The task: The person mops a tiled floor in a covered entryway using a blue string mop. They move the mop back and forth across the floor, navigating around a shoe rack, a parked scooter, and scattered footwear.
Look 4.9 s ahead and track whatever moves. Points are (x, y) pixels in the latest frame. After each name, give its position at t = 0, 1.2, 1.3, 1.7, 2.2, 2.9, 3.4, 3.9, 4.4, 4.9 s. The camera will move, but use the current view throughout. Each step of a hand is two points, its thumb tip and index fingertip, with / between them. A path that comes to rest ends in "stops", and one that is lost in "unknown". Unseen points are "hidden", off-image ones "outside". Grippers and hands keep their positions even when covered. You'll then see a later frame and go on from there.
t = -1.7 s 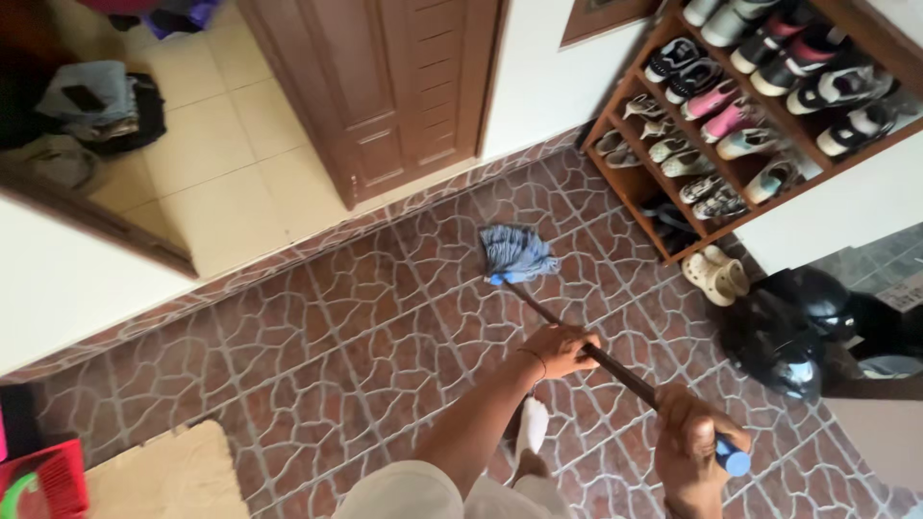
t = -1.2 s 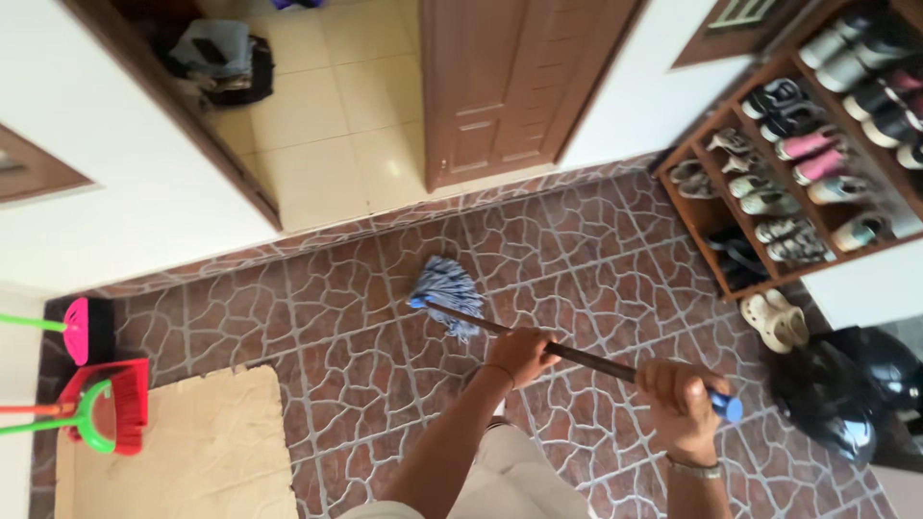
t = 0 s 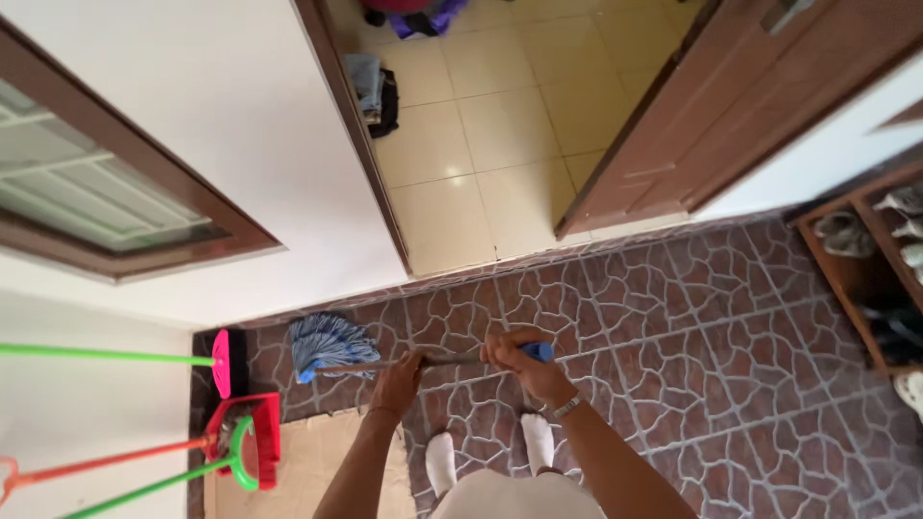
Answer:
blue string mop: (387, 366) (742, 369) (779, 373) (865, 409) outside outside outside outside outside outside
left hand: (420, 371)/(421, 360) (719, 388)/(714, 370) (733, 390)/(733, 371) (789, 421)/(796, 413) outside outside outside outside outside (857, 466)/(850, 462)
right hand: (497, 352)/(516, 370) outside outside outside outside outside outside outside outside outside

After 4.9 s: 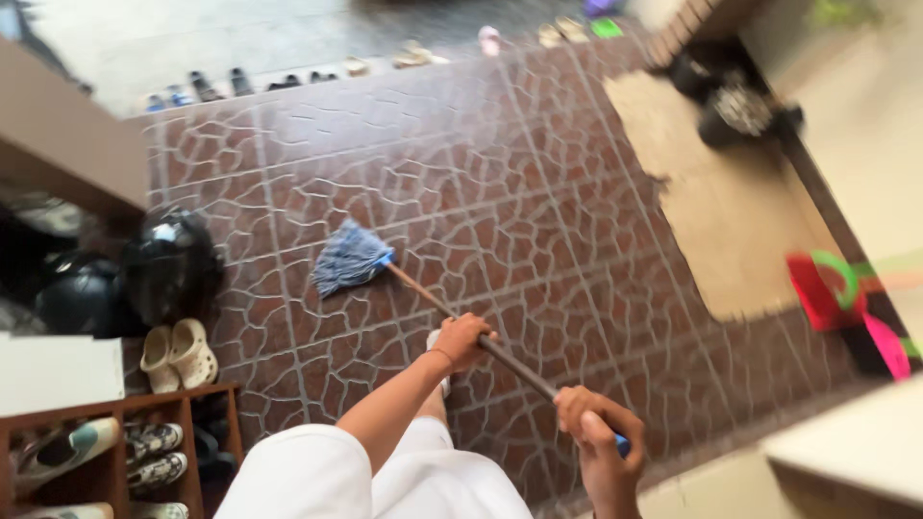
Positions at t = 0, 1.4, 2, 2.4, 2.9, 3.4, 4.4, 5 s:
blue string mop: (450, 313) (304, 188) (342, 271) (355, 415) (448, 267) (543, 139) (369, 484) (496, 285)
left hand: (494, 335)/(488, 338) (320, 255)/(324, 234) (382, 326)/(377, 323) (354, 497)/(366, 495) (440, 325)/(446, 327) (464, 207)/(485, 185) outside (472, 312)/(501, 292)
right hand: (589, 418)/(586, 439) (324, 273)/(333, 286) (325, 385)/(327, 411) outside (382, 399)/(379, 407) (495, 229)/(503, 240) outside (433, 358)/(431, 358)

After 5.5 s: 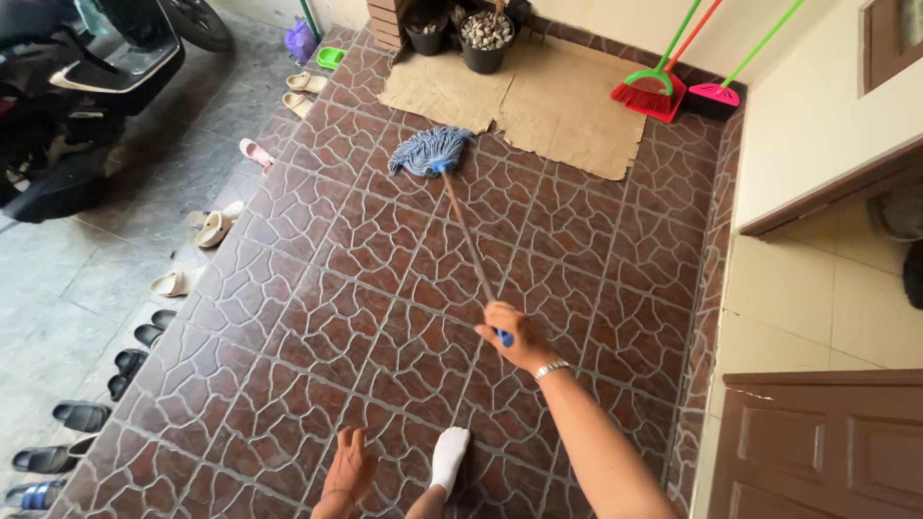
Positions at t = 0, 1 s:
blue string mop: (466, 235) outside
left hand: (374, 451)/(368, 423) outside
right hand: (475, 326)/(490, 323) outside

